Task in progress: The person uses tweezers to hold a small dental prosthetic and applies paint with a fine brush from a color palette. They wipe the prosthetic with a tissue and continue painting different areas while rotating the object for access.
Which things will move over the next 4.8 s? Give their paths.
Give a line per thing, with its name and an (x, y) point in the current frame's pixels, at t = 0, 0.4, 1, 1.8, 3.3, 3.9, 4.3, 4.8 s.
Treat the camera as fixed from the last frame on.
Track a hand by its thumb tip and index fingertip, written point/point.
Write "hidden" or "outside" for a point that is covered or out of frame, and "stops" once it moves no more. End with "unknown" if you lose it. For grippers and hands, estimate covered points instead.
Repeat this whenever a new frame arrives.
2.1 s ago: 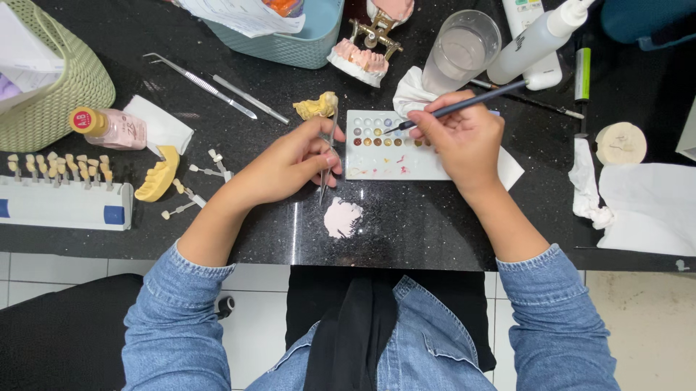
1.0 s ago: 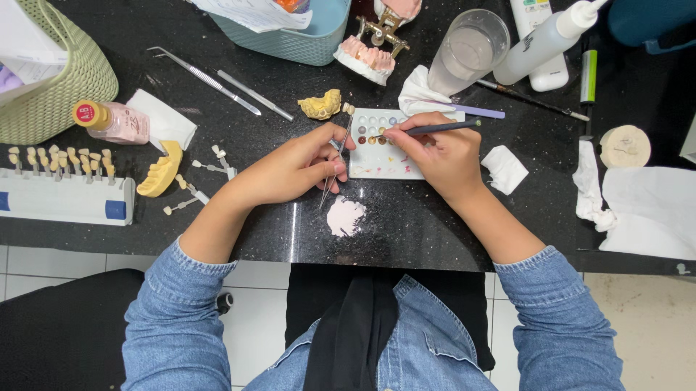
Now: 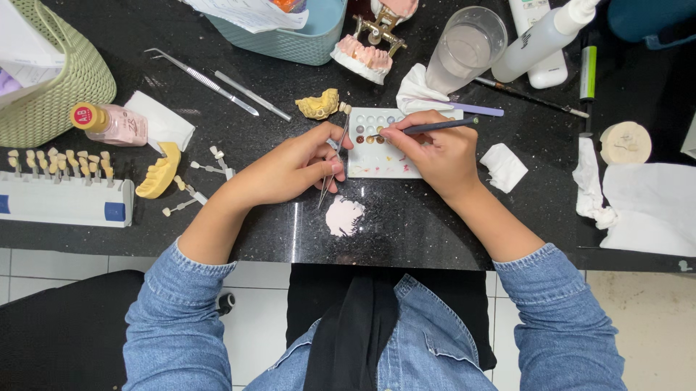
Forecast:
dark-handled fine paintbrush: (424, 127) (426, 127) (432, 122) (496, 137) (460, 199) stops
curved metal tweezers: (334, 161) (334, 162) (334, 163) (365, 164) (400, 166) stops
small tooth-colored dental prosthetic: (345, 108) (344, 108) (344, 109) (345, 122) (380, 161) stops
left hand: (338, 164)/(348, 149) (339, 164)/(348, 150) (339, 164)/(348, 151) (368, 173)/(373, 156) (407, 175)/(411, 161) (407, 178)/(412, 167) stops
right hand: (387, 132)/(395, 125) (387, 133)/(395, 125) (392, 129)/(400, 123) (464, 135)/(463, 120) (412, 188)/(425, 174) stops

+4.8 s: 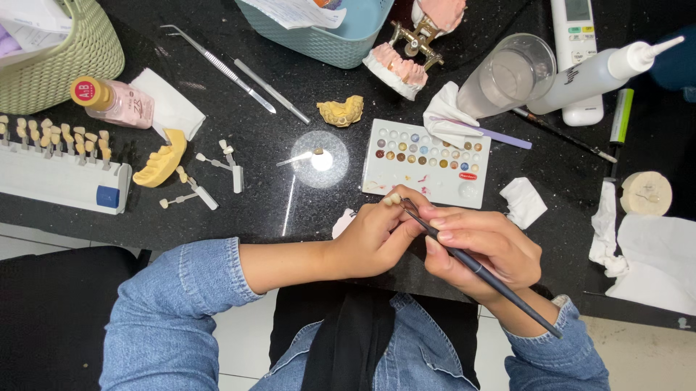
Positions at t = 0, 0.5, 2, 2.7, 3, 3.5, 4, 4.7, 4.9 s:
dark-handled fine paintbrush: (480, 270) (477, 269) (482, 269) (485, 270) (484, 268) (489, 270) (488, 266) (579, 198) (525, 184)
curved metal tweezers: (412, 209) (412, 209) (410, 210) (410, 209) (409, 210) (410, 212) (409, 210) (367, 153) (303, 105)
small tooth-colored dental prosthetic: (391, 200) (390, 199) (388, 201) (388, 201) (388, 202) (388, 204) (387, 201) (300, 115) (206, 76)
left hand: (417, 224)/(424, 212) (417, 223)/(424, 213) (416, 225)/(419, 221) (418, 226)/(422, 219) (417, 227)/(418, 223) (417, 228)/(419, 222) (418, 227)/(420, 220) (355, 144)/(362, 137) (286, 102)/(288, 88)
right hand: (426, 243)/(445, 231) (426, 243)/(444, 231) (427, 241)/(445, 229) (429, 238)/(447, 228) (430, 241)/(447, 229) (430, 240)/(448, 229) (435, 238)/(451, 228) (566, 151)/(546, 161) (440, 162)/(459, 177)

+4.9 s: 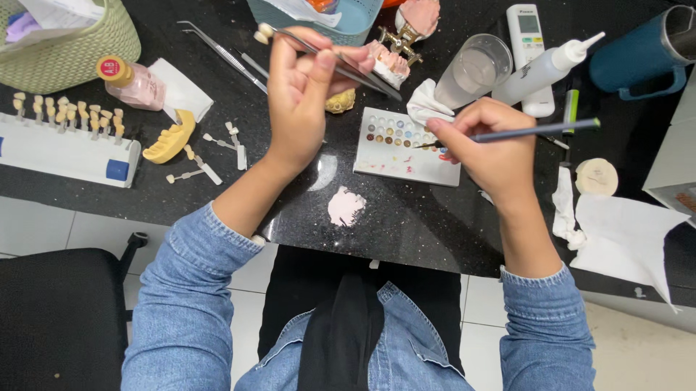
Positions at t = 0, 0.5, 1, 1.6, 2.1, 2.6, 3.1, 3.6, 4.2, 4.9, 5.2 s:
dark-handled fine paintbrush: (511, 134) (452, 107) (435, 112) (430, 118) (430, 120) (426, 124) (424, 127) (425, 126) (429, 125) (436, 119) (439, 117)
curved metal tweezers: (337, 62) (292, 33) (304, 33) (307, 34) (310, 34) (310, 36) (311, 37) stops
small tooth-colored dental prosthetic: (264, 33) (205, 27) (221, 22) (220, 21) (225, 19) (227, 19) (228, 20) stops
left hand: (325, 57)/(326, 48) (268, 31)/(268, 20) (280, 30)/(283, 22) (283, 29)/(286, 25) (287, 29)/(290, 26) (289, 31)/(289, 26) (289, 32)/(290, 29) (291, 33)/(292, 28) stops
right hand: (442, 120)/(458, 135) (403, 97)/(422, 122) (386, 106)/(407, 125) (384, 109)/(406, 125) (383, 111)/(405, 125) (383, 113)/(406, 125) (381, 116)/(404, 125) (381, 116)/(403, 126) (386, 113)/(407, 128) (393, 108)/(410, 126) (395, 106)/(410, 126)

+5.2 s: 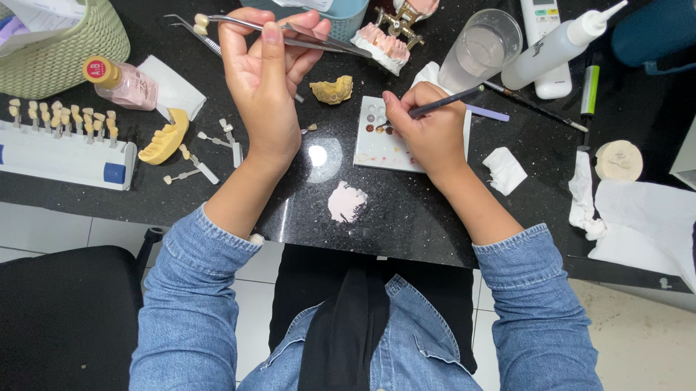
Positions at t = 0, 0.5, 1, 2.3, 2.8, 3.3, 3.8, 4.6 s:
dark-handled fine paintbrush: (433, 106) (447, 96) (511, 127) (447, 168) (446, 168) (450, 170) (454, 170) (458, 171)
curved metal tweezers: (291, 35) (293, 36) (368, 94) (394, 132) (394, 133) (394, 136) stops
small tooth-colored dental prosthetic: (201, 24) (201, 23) (306, 61) (372, 124) (372, 126) (371, 129) stops
left hand: (268, 32)/(268, 20) (270, 30)/(269, 19) (355, 85)/(359, 79) (398, 146)/(408, 137) (400, 146)/(407, 138) (400, 149)/(404, 145) (400, 150)/(405, 145) (399, 154)/(405, 151)
right hand: (386, 98)/(403, 119) (401, 87)/(413, 109) (473, 113)/(463, 109) (402, 156)/(417, 144) stops

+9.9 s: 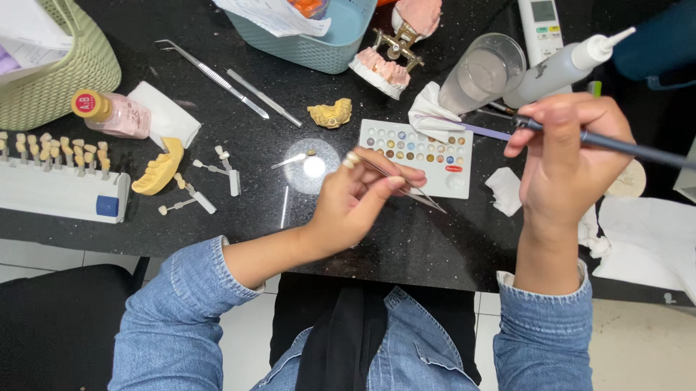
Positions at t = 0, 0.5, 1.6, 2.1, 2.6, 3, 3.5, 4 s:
dark-handled fine paintbrush: (587, 138) (495, 181) (407, 211) (454, 223) (520, 236) (533, 218) (476, 215) (397, 168)
curved metal tweezers: (400, 182) (373, 148) (378, 171) (429, 186) (496, 201) (514, 178) (448, 174) (365, 123)
small tooth-colored dental prosthetic: (350, 160) (316, 119) (332, 142) (382, 160) (470, 206) (482, 169) (400, 153) (308, 81)
left hand: (392, 179)/(391, 173) (366, 142)/(368, 133) (376, 179)/(370, 138) (245, 298)/(256, 299) (350, 224)/(357, 225) (346, 209)/(350, 214) (246, 307)/(248, 312) unknown
right hand: (561, 108)/(545, 127) (460, 142)/(466, 103) (385, 197)/(398, 182) (438, 204)/(452, 189) (493, 210)/(516, 189) (512, 189)/(532, 168) (459, 191)/(475, 174) (373, 146)/(394, 145)

